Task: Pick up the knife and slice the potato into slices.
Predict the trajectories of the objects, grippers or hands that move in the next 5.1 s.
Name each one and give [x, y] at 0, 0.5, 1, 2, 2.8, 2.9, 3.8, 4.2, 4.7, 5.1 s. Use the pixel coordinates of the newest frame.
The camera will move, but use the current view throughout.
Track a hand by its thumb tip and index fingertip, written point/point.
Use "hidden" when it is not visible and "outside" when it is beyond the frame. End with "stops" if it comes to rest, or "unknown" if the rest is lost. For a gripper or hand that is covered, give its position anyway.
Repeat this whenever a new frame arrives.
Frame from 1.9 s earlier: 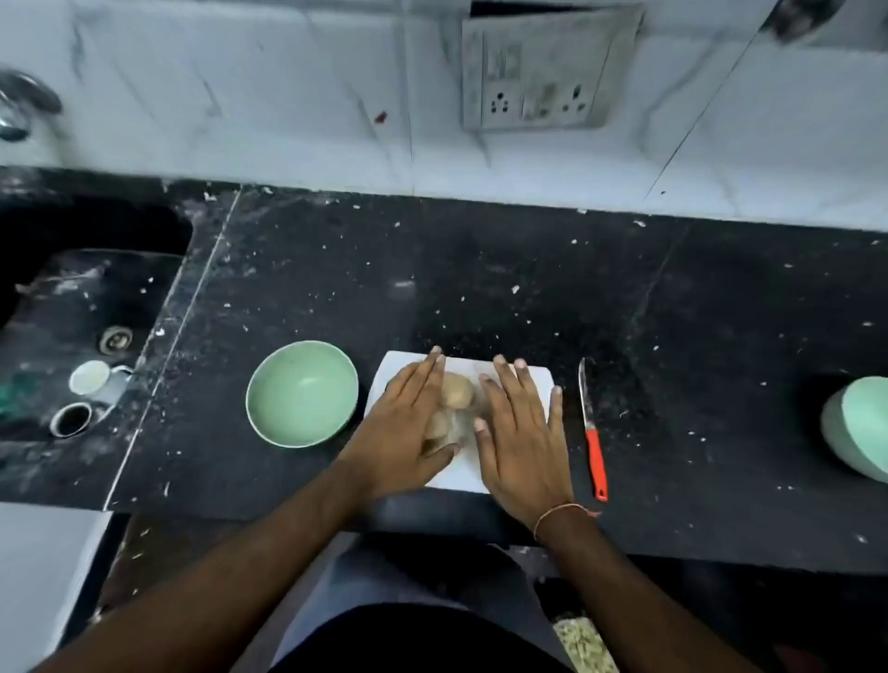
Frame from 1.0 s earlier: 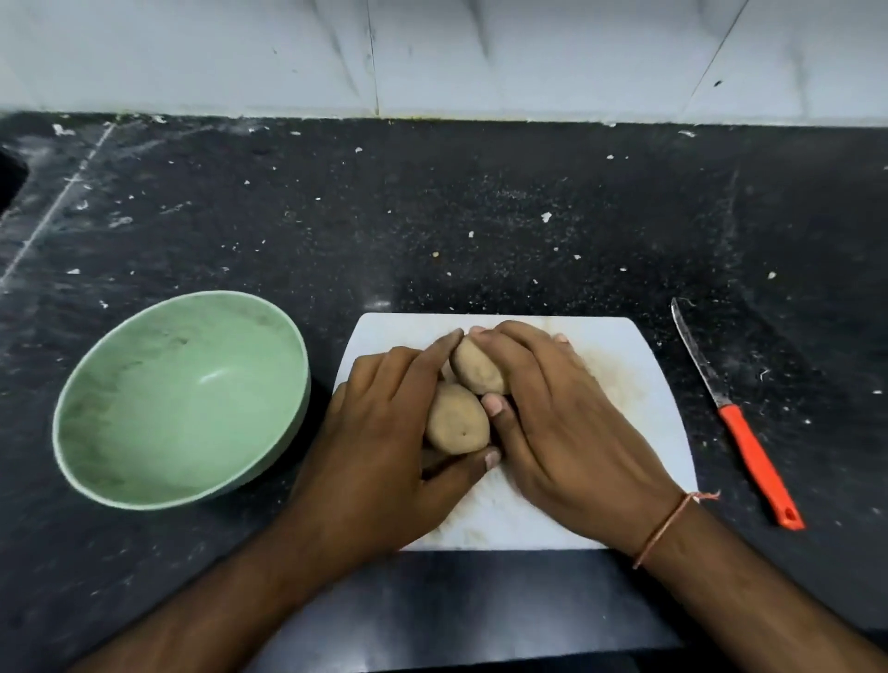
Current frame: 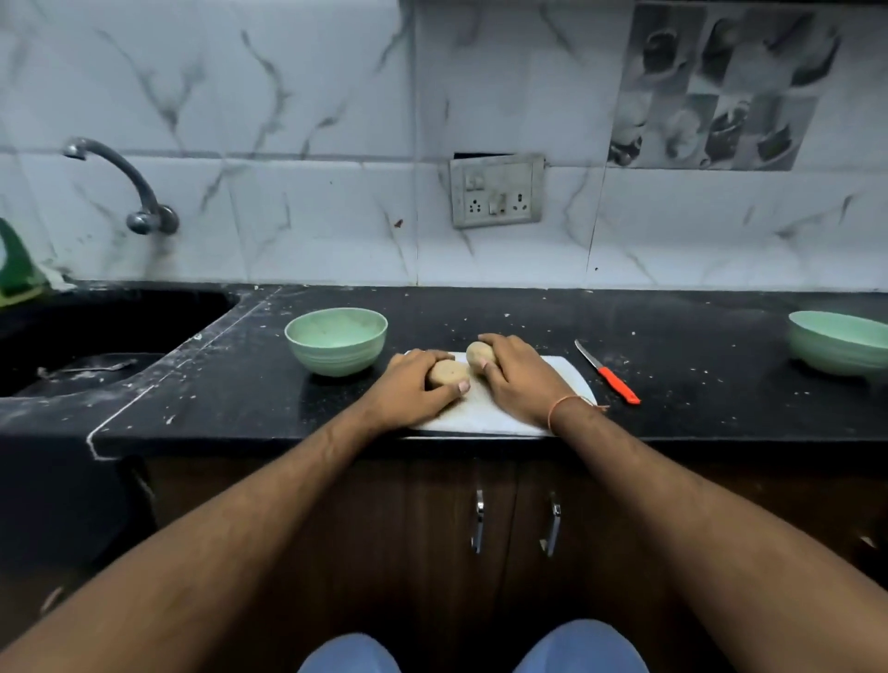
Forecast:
knife with orange handle: [606, 372] [606, 372] [583, 349] [553, 333] [481, 357] [480, 357] [477, 353] [475, 354] [474, 359] [480, 382]
oval potato: [480, 357] [501, 343] stops
left hand: [464, 388]/[450, 361] [461, 385]/[459, 343] stops
right hand: [484, 362]/[482, 341] [507, 347]/[505, 329] [581, 358]/[583, 346] [569, 337]/[577, 360] [497, 381]/[495, 390] [495, 381]/[492, 389] [490, 378]/[482, 384] [487, 377]/[481, 381] [491, 386]/[483, 388] [496, 403]/[490, 402]

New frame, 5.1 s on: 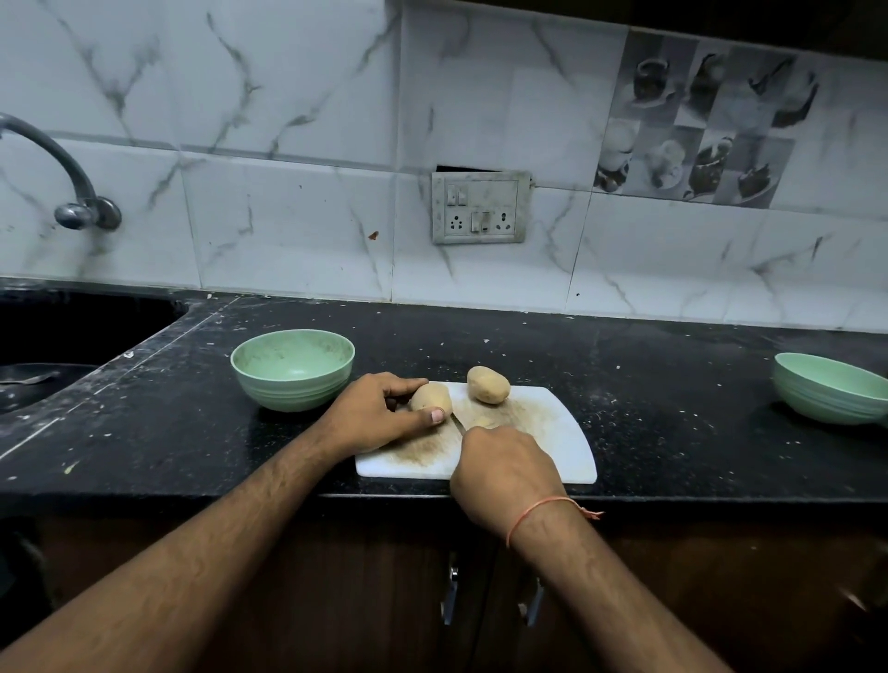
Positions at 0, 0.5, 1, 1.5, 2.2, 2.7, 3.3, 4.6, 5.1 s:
knife with orange handle: [458, 425] [453, 397] [451, 394] [447, 391] [449, 411] [461, 427] [467, 427] [453, 404] [440, 393]
right hand: [477, 455]/[469, 451] [468, 424]/[461, 430] [469, 427]/[460, 429] [461, 418]/[457, 422] [462, 439]/[456, 439] [482, 462]/[475, 455] [488, 459]/[481, 455] [470, 432]/[464, 430] [454, 422]/[448, 426]

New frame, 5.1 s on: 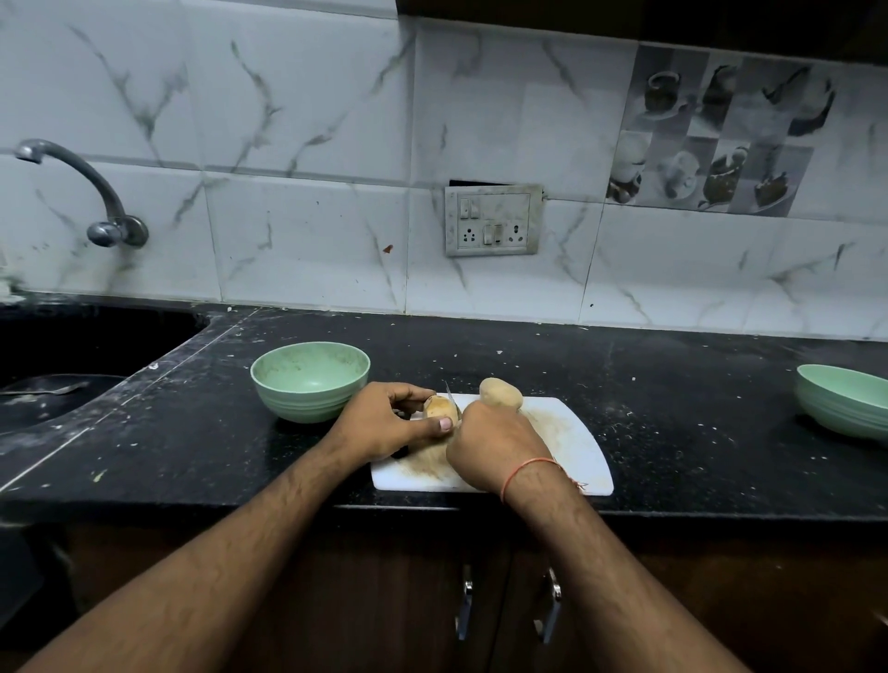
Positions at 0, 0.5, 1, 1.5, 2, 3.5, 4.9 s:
knife with orange handle: [454, 405] [470, 436] [461, 413] [448, 399] [455, 438] [453, 408] [463, 420]
left hand: [448, 428]/[440, 398] [449, 425]/[442, 400] [447, 428]/[437, 407] [448, 432]/[440, 401] [446, 423]/[438, 399] [442, 416]/[439, 401] [437, 410]/[438, 401]
right hand: [468, 434]/[462, 439] [488, 465]/[480, 464] [478, 437]/[472, 444] [462, 426]/[458, 427] [469, 465]/[465, 453] [467, 442]/[458, 443] [479, 446]/[478, 453]

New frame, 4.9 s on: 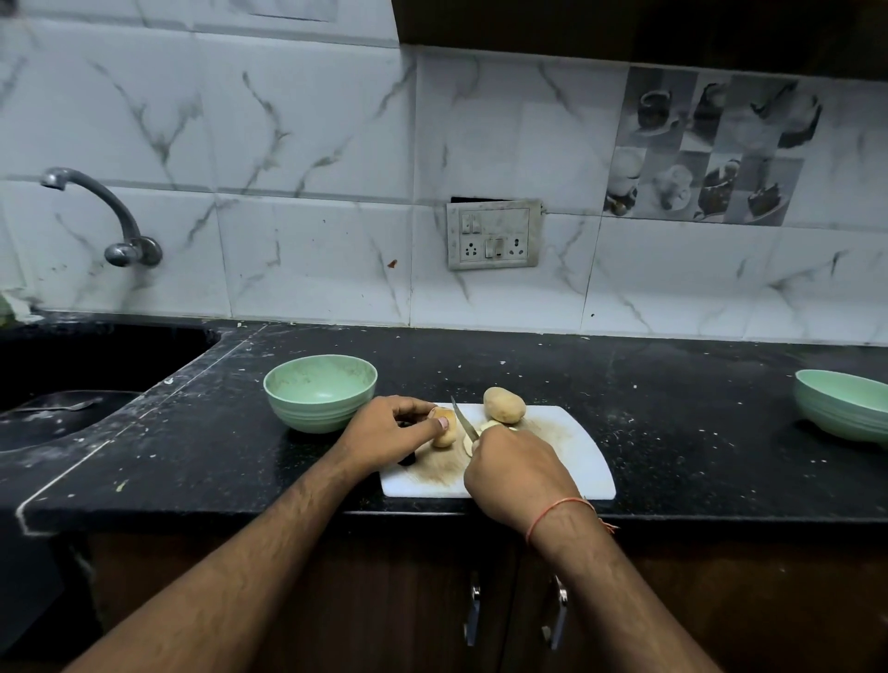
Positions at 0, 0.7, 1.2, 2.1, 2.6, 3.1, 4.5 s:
knife with orange handle: [468, 427] [458, 419] [455, 416] [446, 414] [453, 456] [471, 448] [468, 451]
left hand: [443, 419]/[444, 410] [443, 424]/[438, 413] [443, 424]/[437, 413] [444, 423]/[437, 414] [441, 419]/[435, 410] [436, 438]/[447, 406] [456, 451]/[444, 384]
right hand: [484, 452]/[484, 459] [472, 441]/[467, 450] [473, 449]/[463, 451] [459, 439]/[456, 442] [467, 487]/[462, 480] [492, 479]/[486, 479] [481, 465]/[480, 473]

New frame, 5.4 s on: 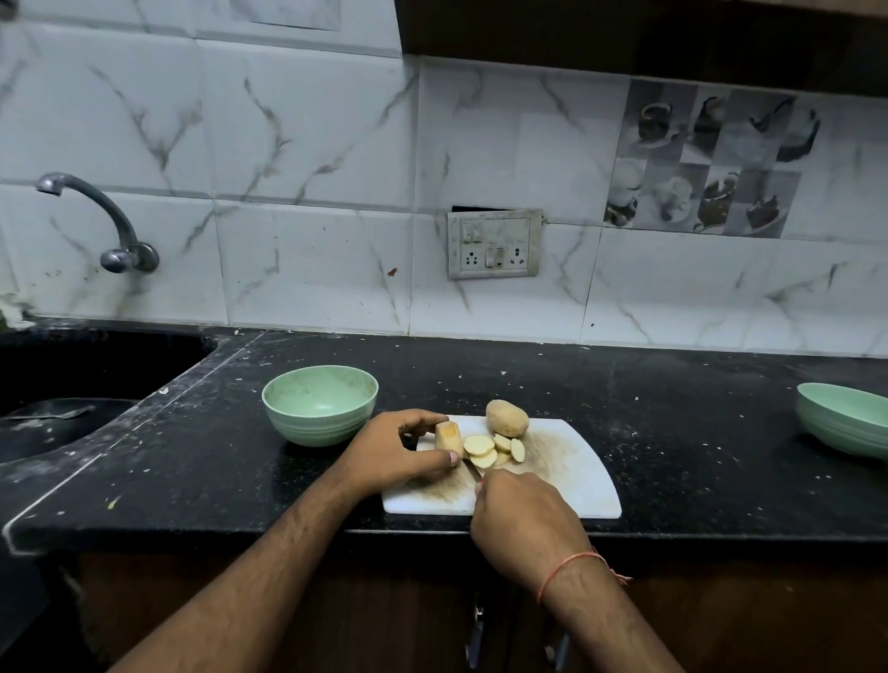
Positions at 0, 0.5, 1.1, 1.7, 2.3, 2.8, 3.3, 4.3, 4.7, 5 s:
knife with orange handle: [473, 472] [477, 446] [470, 442] [470, 444] [468, 443] [460, 430] [458, 425] [457, 473] [470, 463] [476, 449]
left hand: [454, 459]/[450, 420] [457, 457]/[450, 423] [451, 445]/[450, 424] [450, 442]/[448, 425] [449, 432]/[448, 425] [447, 433]/[448, 425] [450, 445]/[447, 424] [448, 436]/[444, 422] [443, 428]/[445, 417] [451, 444]/[447, 418]
right hand: [486, 488]/[483, 496] [494, 468]/[491, 483] [480, 474]/[483, 486] [480, 471]/[481, 484] [475, 474]/[474, 482] [466, 468]/[465, 463] [467, 464]/[456, 463] [460, 515]/[459, 502] [487, 507]/[481, 506] [487, 476]/[494, 496]

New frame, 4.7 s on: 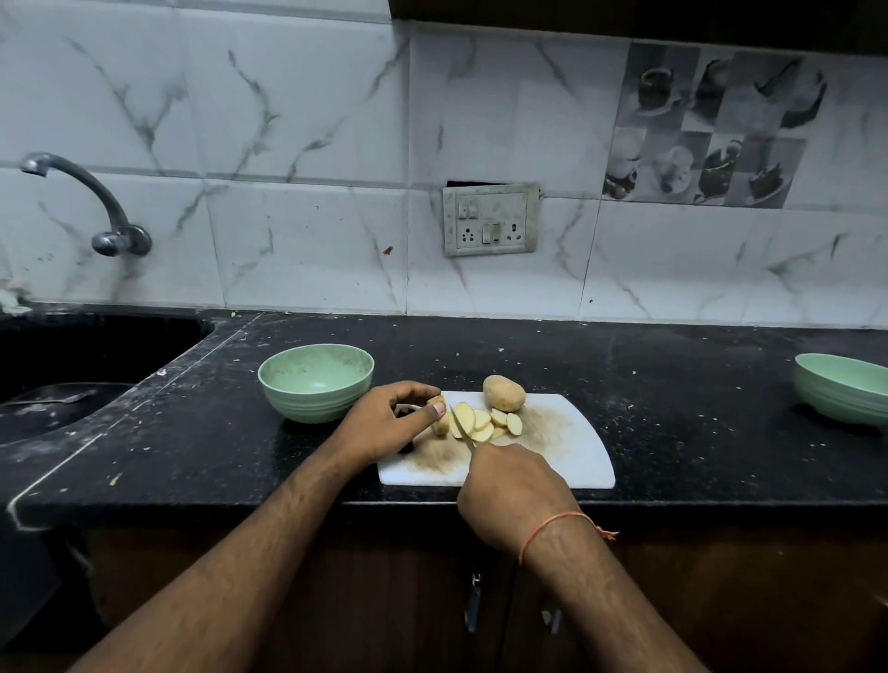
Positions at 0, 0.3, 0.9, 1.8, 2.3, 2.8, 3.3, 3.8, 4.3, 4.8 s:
knife with orange handle: [465, 436] [470, 422] [462, 418] [457, 416] [450, 405] [450, 412] [447, 419] [438, 435] hidden hidden
left hand: [439, 403]/[440, 392] [446, 418]/[443, 393] [449, 426]/[443, 404] [448, 433]/[442, 406] [416, 413]/[432, 351] [423, 415]/[454, 374] [423, 420]/[452, 381] [421, 424]/[449, 373] [428, 422]/[443, 378] [445, 434]/[443, 400]
right hand: [481, 477]/[476, 477] [481, 447]/[488, 467] [468, 444]/[472, 463] [463, 447]/[462, 459] [459, 446]/[449, 433] [451, 451]/[446, 452] [449, 458]/[447, 454] [442, 469]/[449, 466] [439, 488]/[447, 485] [462, 472]/[459, 461]

